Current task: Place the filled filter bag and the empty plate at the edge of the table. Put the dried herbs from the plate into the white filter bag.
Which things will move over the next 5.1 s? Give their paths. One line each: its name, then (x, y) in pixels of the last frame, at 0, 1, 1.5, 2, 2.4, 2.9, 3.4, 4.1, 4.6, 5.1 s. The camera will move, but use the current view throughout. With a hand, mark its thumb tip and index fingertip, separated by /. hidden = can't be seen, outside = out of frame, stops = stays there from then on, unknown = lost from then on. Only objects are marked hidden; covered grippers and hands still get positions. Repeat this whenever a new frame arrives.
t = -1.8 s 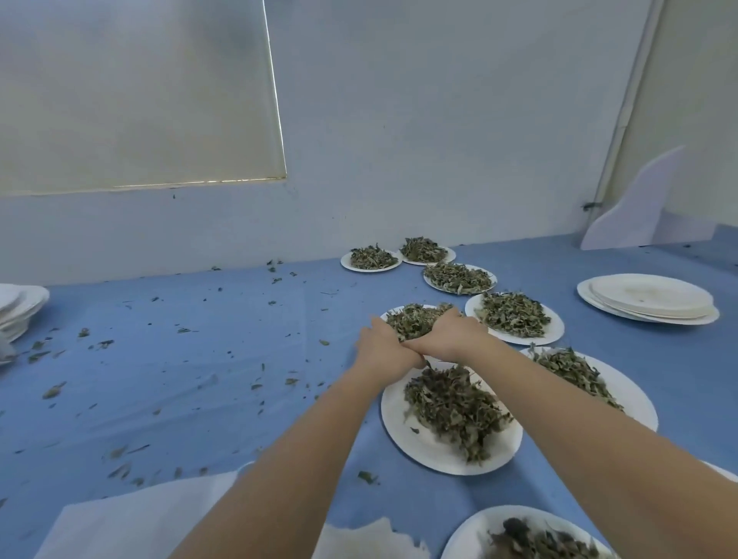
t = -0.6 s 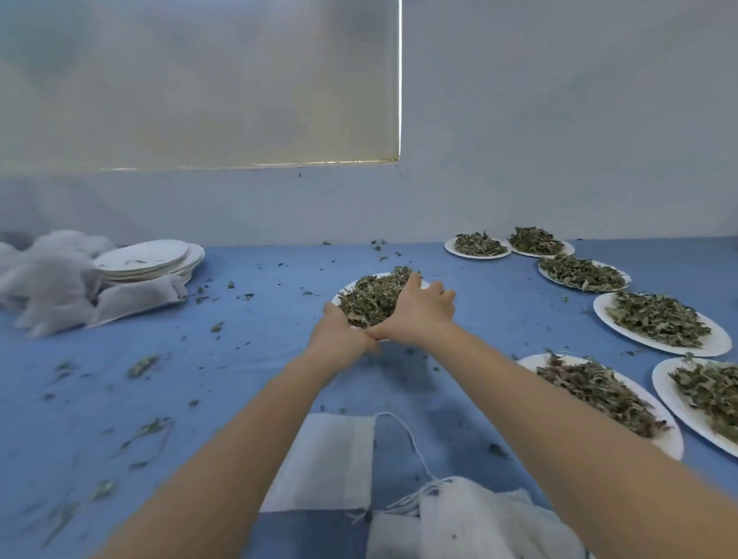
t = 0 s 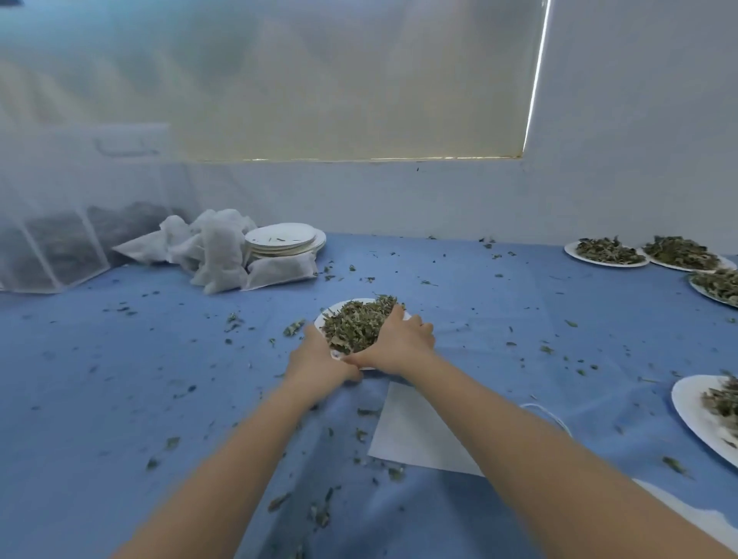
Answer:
white filter bag: (424, 432) (443, 421) (442, 364) (415, 353) (430, 341) (411, 311) (417, 333) (403, 330) (328, 315) (261, 313)
left hand: (360, 374)/(319, 334) (489, 400)/(480, 386) (461, 287)/(422, 227) (403, 269)/(405, 269) (399, 265)/(395, 281) (397, 234)/(404, 242) (422, 256)/(433, 265) (421, 267)/(433, 268) (405, 352)/(386, 269) (283, 320)/(285, 291)
right hand: (336, 356)/(402, 302) (512, 400)/(523, 378) (458, 326)/(486, 326) (418, 317)/(432, 283) (419, 289)/(432, 274) (428, 252)/(432, 253) (423, 265)/(437, 287) (409, 289)/(400, 308) (389, 238)/(345, 283) (314, 237)/(299, 283)

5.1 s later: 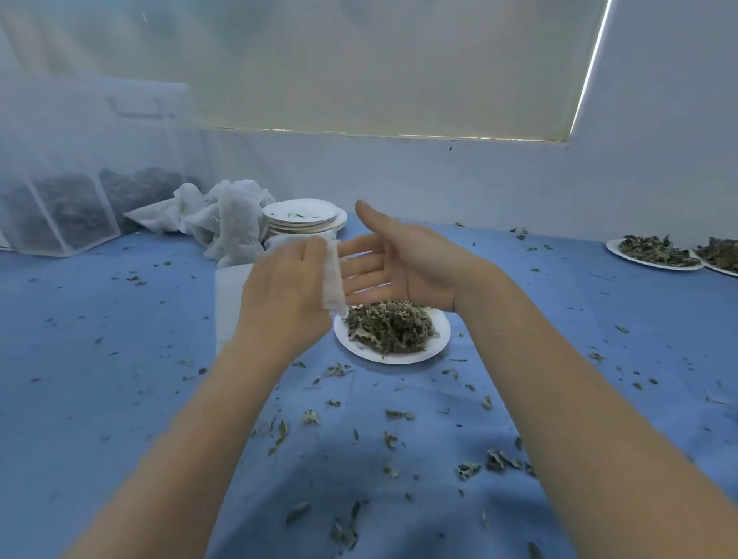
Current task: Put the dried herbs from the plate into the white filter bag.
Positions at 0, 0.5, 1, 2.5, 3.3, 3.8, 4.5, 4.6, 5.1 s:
white filter bag: (280, 294) (316, 309) (331, 311) (350, 291) (361, 293) (349, 297) stops
left hand: (306, 304)/(310, 271) (337, 313)/(339, 283) (349, 318)/(348, 288) (374, 301)/(358, 266) (380, 306)/(366, 262) (362, 316)/(350, 276) (361, 322)/(349, 282) (365, 319)/(353, 278) (365, 319)/(355, 280)
right hand: (350, 211)/(328, 264) (384, 328)/(392, 290) (413, 287)/(401, 277) (384, 272)/(370, 252) (363, 293)/(348, 290) (367, 331)/(368, 300) (371, 287)/(371, 281) (363, 296)/(359, 290) (375, 301)/(374, 296)

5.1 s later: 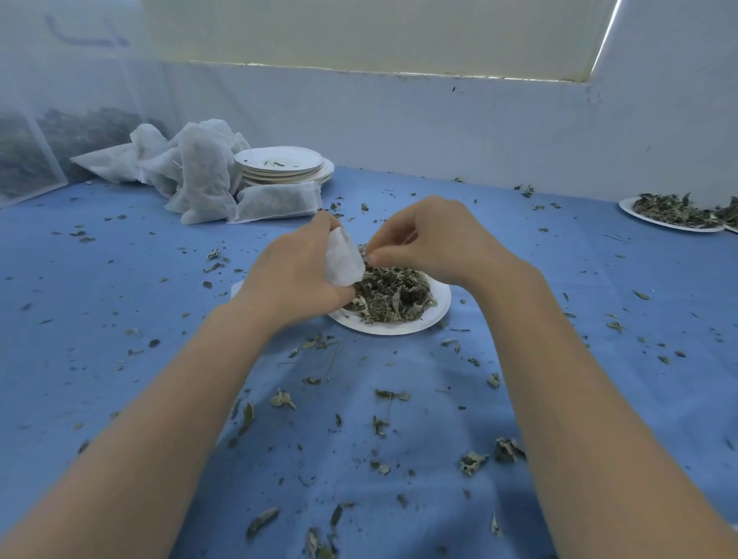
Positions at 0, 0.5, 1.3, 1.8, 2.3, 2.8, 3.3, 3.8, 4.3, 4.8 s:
white filter bag: (339, 259) (335, 258) (346, 265) (349, 256) (352, 256) (354, 257) (327, 245) (328, 250) (342, 256) (340, 250)
pile of dried herbs: (390, 293) (373, 288) (393, 295) (393, 295) (393, 295) (393, 295) (380, 285) (376, 278) (382, 285) (380, 290)
left hand: (352, 282)/(340, 234) (346, 282)/(335, 231) (355, 282)/(345, 239) (367, 273)/(356, 229) (368, 273)/(359, 224) (375, 286)/(368, 226) (330, 274)/(322, 235) (327, 280)/(316, 247) (343, 284)/(333, 245) (350, 276)/(336, 238)
right hand: (364, 259)/(363, 253) (380, 307)/(380, 301) (349, 266)/(339, 262) (349, 251)/(339, 253) (363, 251)/(343, 240) (367, 268)/(348, 273) (393, 289)/(407, 263) (406, 263)/(406, 251) (371, 254)/(357, 242) (348, 247)/(326, 239)

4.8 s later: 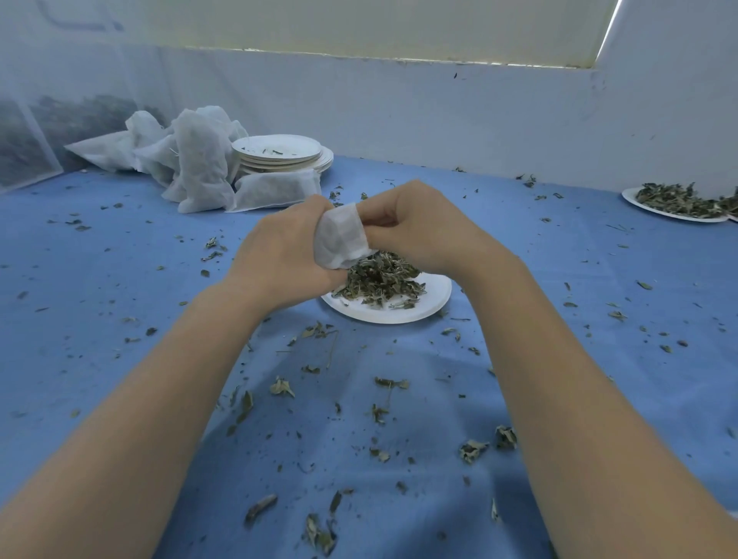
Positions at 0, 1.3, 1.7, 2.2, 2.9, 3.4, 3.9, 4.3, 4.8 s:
white filter bag: (339, 237) (336, 244) (342, 240) (338, 232) (348, 244) (344, 239) (334, 242) (318, 235) (320, 237)
left hand: (349, 264)/(335, 226) (337, 274)/(327, 234) (349, 268)/(338, 227) (339, 260)/(329, 215) (360, 269)/(348, 240) (349, 264)/(346, 224) (334, 270)/(335, 219) (320, 265)/(310, 219) (320, 267)/(313, 227)
right hand: (347, 234)/(325, 226) (379, 239)/(369, 224) (364, 244)/(366, 216) (370, 224)/(367, 211) (353, 250)/(331, 249) (352, 246)/(338, 243) (371, 228)/(349, 219) (367, 276)/(366, 257) (378, 256)/(371, 252)

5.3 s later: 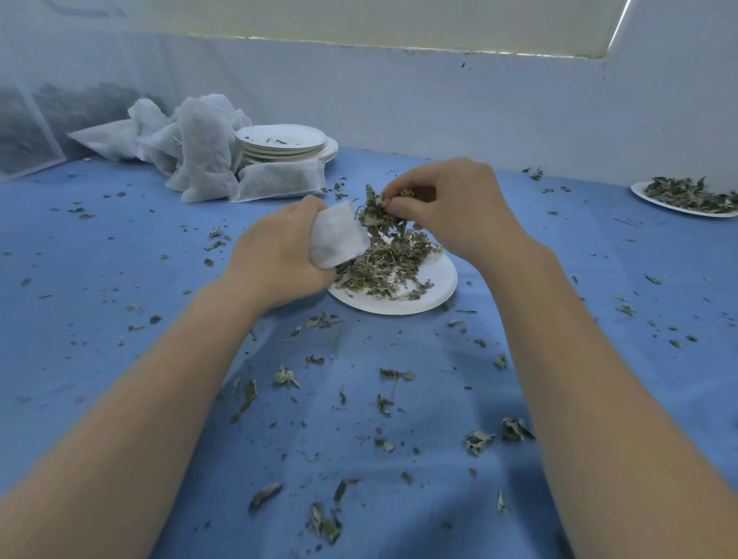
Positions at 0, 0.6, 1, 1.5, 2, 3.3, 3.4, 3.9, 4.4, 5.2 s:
white filter bag: (336, 236) (345, 227) (342, 226) (353, 240) (336, 225) (337, 236) (337, 236) (345, 226) (352, 222) (304, 213)
pile of dried herbs: (384, 254) (385, 270) (385, 270) (385, 270) (385, 270) (375, 268) (375, 268) (371, 274) stops
left hand: (331, 264)/(326, 221) (356, 248)/(337, 207) (350, 249)/(334, 205) (359, 254)/(349, 215) (344, 251)/(332, 199) (335, 267)/(329, 223) (336, 266)/(330, 222) (362, 252)/(351, 212) (371, 240)/(356, 214) (301, 247)/(289, 215)
right hand: (386, 200)/(378, 197) (377, 226)/(364, 190) (372, 221)/(371, 208) (382, 232)/(370, 248) (405, 208)/(376, 198) (415, 236)/(421, 246) (408, 225)/(412, 230) (353, 233)/(338, 231) (352, 227)/(341, 221) (385, 232)/(340, 237)

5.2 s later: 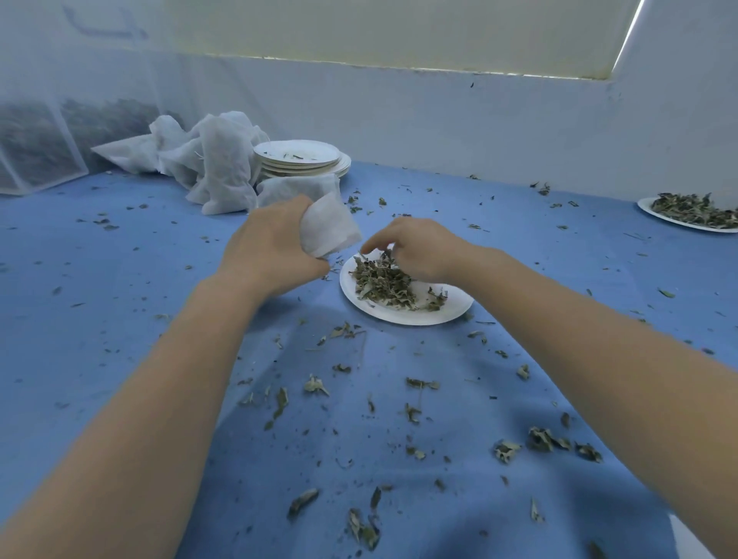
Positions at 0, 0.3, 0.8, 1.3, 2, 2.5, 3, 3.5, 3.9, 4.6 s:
white filter bag: (327, 226) (329, 226) (336, 233) (344, 241) (376, 246) (377, 238) (336, 223) (343, 225) (348, 233) (359, 237)
pile of dried herbs: (387, 284) (387, 284) (390, 284) (399, 269) (401, 289) (401, 289) (401, 289) (398, 291) (397, 292) (413, 295)
left hand: (324, 259)/(313, 228) (325, 258)/(311, 231) (332, 265)/(322, 237) (335, 269)/(335, 239) (374, 273)/(366, 231) (386, 260)/(375, 217) (339, 241)/(326, 214) (344, 242)/(335, 212) (352, 253)/(340, 213) (374, 259)/(356, 230)
right hand: (404, 245)/(359, 250) (406, 253)/(366, 256) (387, 298)/(382, 268) (419, 253)/(417, 253) (387, 250)/(380, 243) (381, 242)/(376, 247) (362, 253)/(362, 253) (368, 283)/(358, 262) (373, 287)/(363, 287) (369, 231)/(346, 220)

